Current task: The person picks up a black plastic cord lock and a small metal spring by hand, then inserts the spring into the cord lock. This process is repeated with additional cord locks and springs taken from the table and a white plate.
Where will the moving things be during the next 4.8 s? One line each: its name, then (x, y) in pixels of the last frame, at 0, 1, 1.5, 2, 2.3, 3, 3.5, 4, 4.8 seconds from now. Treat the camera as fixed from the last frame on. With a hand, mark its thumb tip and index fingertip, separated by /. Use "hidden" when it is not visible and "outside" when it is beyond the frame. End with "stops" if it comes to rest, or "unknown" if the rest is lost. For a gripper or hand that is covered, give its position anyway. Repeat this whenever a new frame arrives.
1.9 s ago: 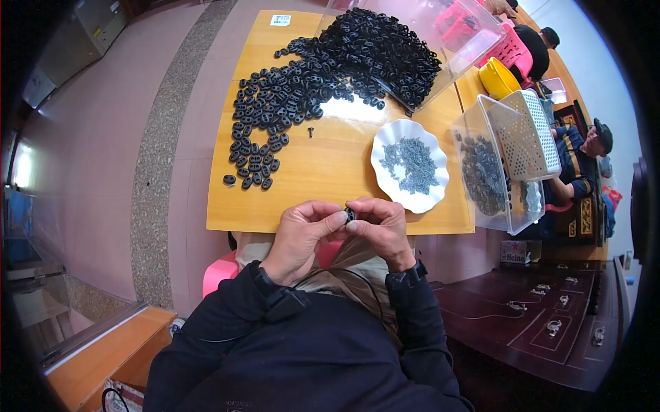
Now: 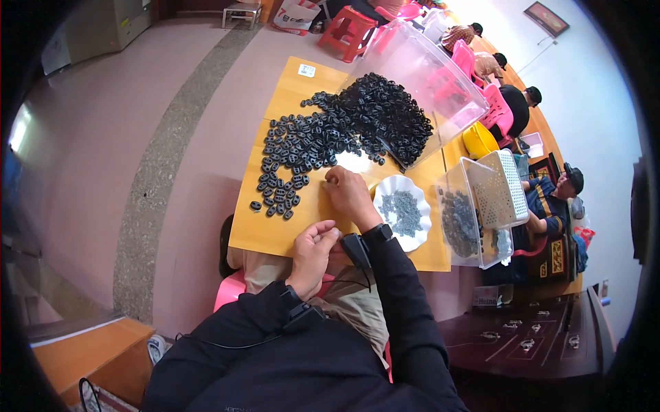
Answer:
small black cord lock piece: hidden hidden hidden (334, 165) (337, 181) (342, 225) (332, 186) (360, 153) hidden
right hand: (327, 183)/(329, 177) (483, 210)/(483, 206) (345, 180)/(349, 174) (335, 167)/(338, 164) (342, 183)/(341, 185) (347, 230)/(342, 223) (339, 190)/(338, 186) (363, 161)/(365, 160) (349, 194)/(349, 197)

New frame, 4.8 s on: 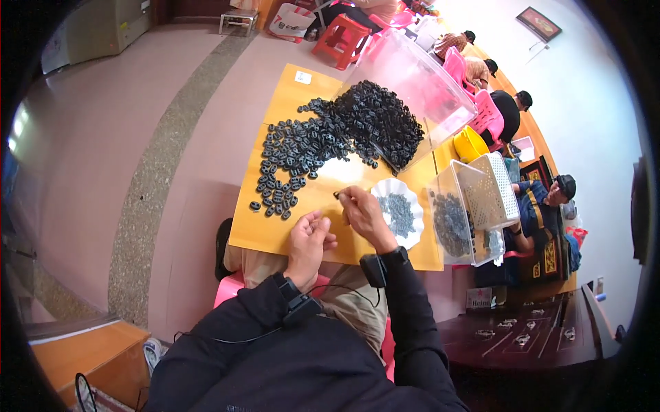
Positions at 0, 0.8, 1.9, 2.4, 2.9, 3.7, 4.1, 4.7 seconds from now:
black cord lock plunger: (336, 195) (343, 229) stops
left hand: (327, 221)/(324, 214) (339, 231)/(345, 231) stops
right hand: (344, 195)/(344, 198) (346, 236)/(344, 228) (390, 223)/(389, 220) (391, 222)/(391, 218) (391, 227)/(393, 228) (389, 225)/(391, 224) (395, 217)/(397, 216) (392, 221)/(393, 217)

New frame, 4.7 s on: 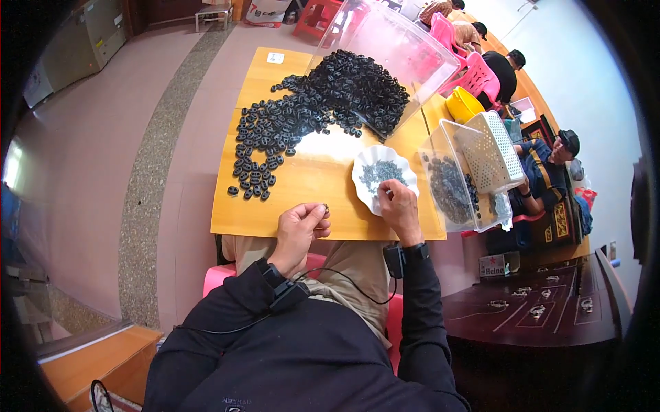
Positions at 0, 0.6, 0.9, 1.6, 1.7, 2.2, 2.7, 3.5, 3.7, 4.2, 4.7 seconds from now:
small metal spring: (389, 193) (390, 191) (396, 197) (332, 210) stops
right hand: (383, 191)/(384, 187) (385, 190)/(386, 187) (386, 189)/(387, 185) (338, 209)/(336, 208) (339, 209)/(335, 208) (337, 211)/(335, 208) (337, 212)/(334, 210) (337, 214)/(334, 213) (335, 215)/(333, 217) (336, 216)/(332, 212) (334, 219)/(332, 209)

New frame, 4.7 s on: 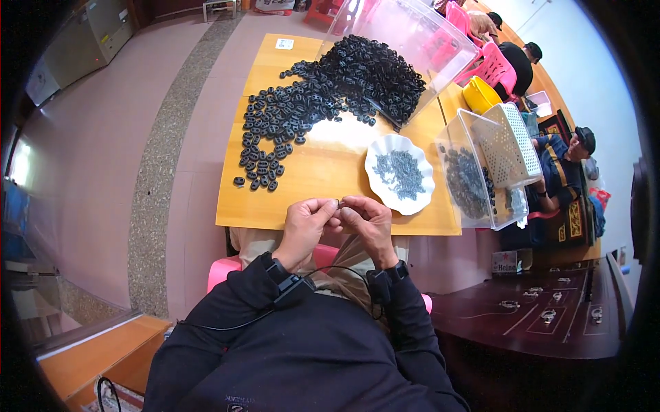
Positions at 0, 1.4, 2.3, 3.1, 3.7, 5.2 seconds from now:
black cord lock plunger: (339, 204) (309, 183) (311, 180) (321, 187) hidden (325, 190)
small metal spring: (341, 205) (312, 182) hidden hidden hidden hidden
black oval cord lock housing: hidden hidden (319, 175) (324, 184) (327, 186) (344, 191)
left hand: (333, 202)/(340, 207) (301, 185)/(310, 186) (305, 183)/(314, 179) (315, 186)/(324, 183) (320, 189)/(328, 189) (324, 194)/(323, 185)
right hand: (345, 211)/(343, 201) (314, 146)/(313, 140) (326, 175)/(323, 176) (325, 193)/(324, 182) (334, 189)/(330, 187) (349, 193)/(346, 185)

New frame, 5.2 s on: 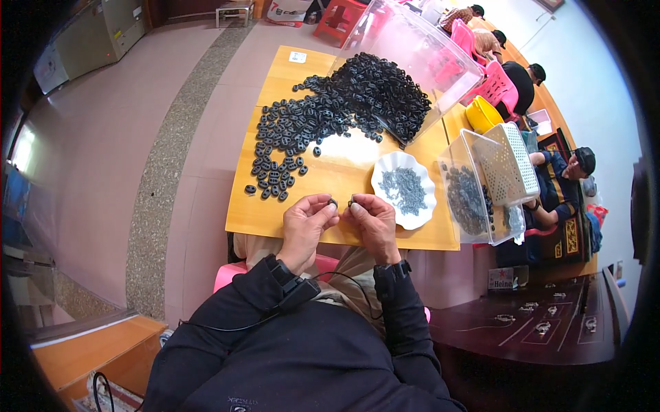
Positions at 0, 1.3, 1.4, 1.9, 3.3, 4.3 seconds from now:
left hand: (331, 207)/(331, 198) (336, 206)/(341, 207) (335, 205)/(341, 207) (331, 203)/(336, 204) (327, 201)/(328, 196) (325, 204)/(327, 201)

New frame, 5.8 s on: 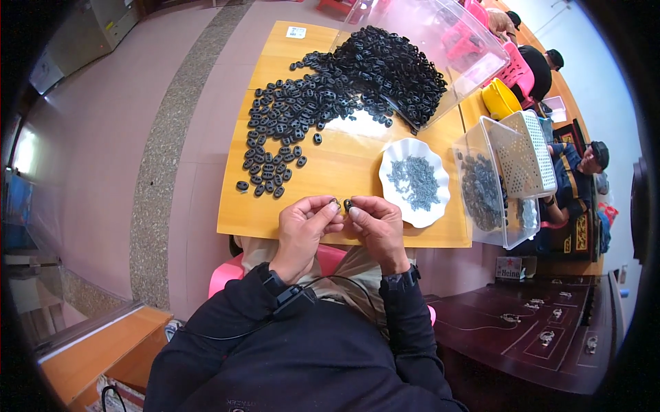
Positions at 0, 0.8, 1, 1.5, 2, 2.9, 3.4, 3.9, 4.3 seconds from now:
black cord lock plunger: (335, 202) (340, 208) (342, 207) (345, 208) (348, 214) hidden hidden hidden hidden
black oval cord lock housing: (348, 205) (350, 202) (346, 204) (348, 206) (351, 212) (351, 218) (366, 223) (500, 188) hidden
left hand: (332, 205)/(334, 200) (337, 210)/(340, 204) (338, 210)/(341, 204) (342, 213)/(344, 206) (347, 219)/(348, 208) (343, 215)/(346, 214) (352, 219)/(356, 215) (348, 215)/(350, 213) (347, 214)/(349, 212)
right hand: (355, 211)/(351, 199) (357, 207)/(354, 200) (354, 209)/(351, 202) (356, 211)/(351, 204) (359, 218)/(355, 210) (346, 224)/(351, 208) (363, 227)/(369, 216) (493, 190)/(502, 184) (480, 176)/(483, 169)

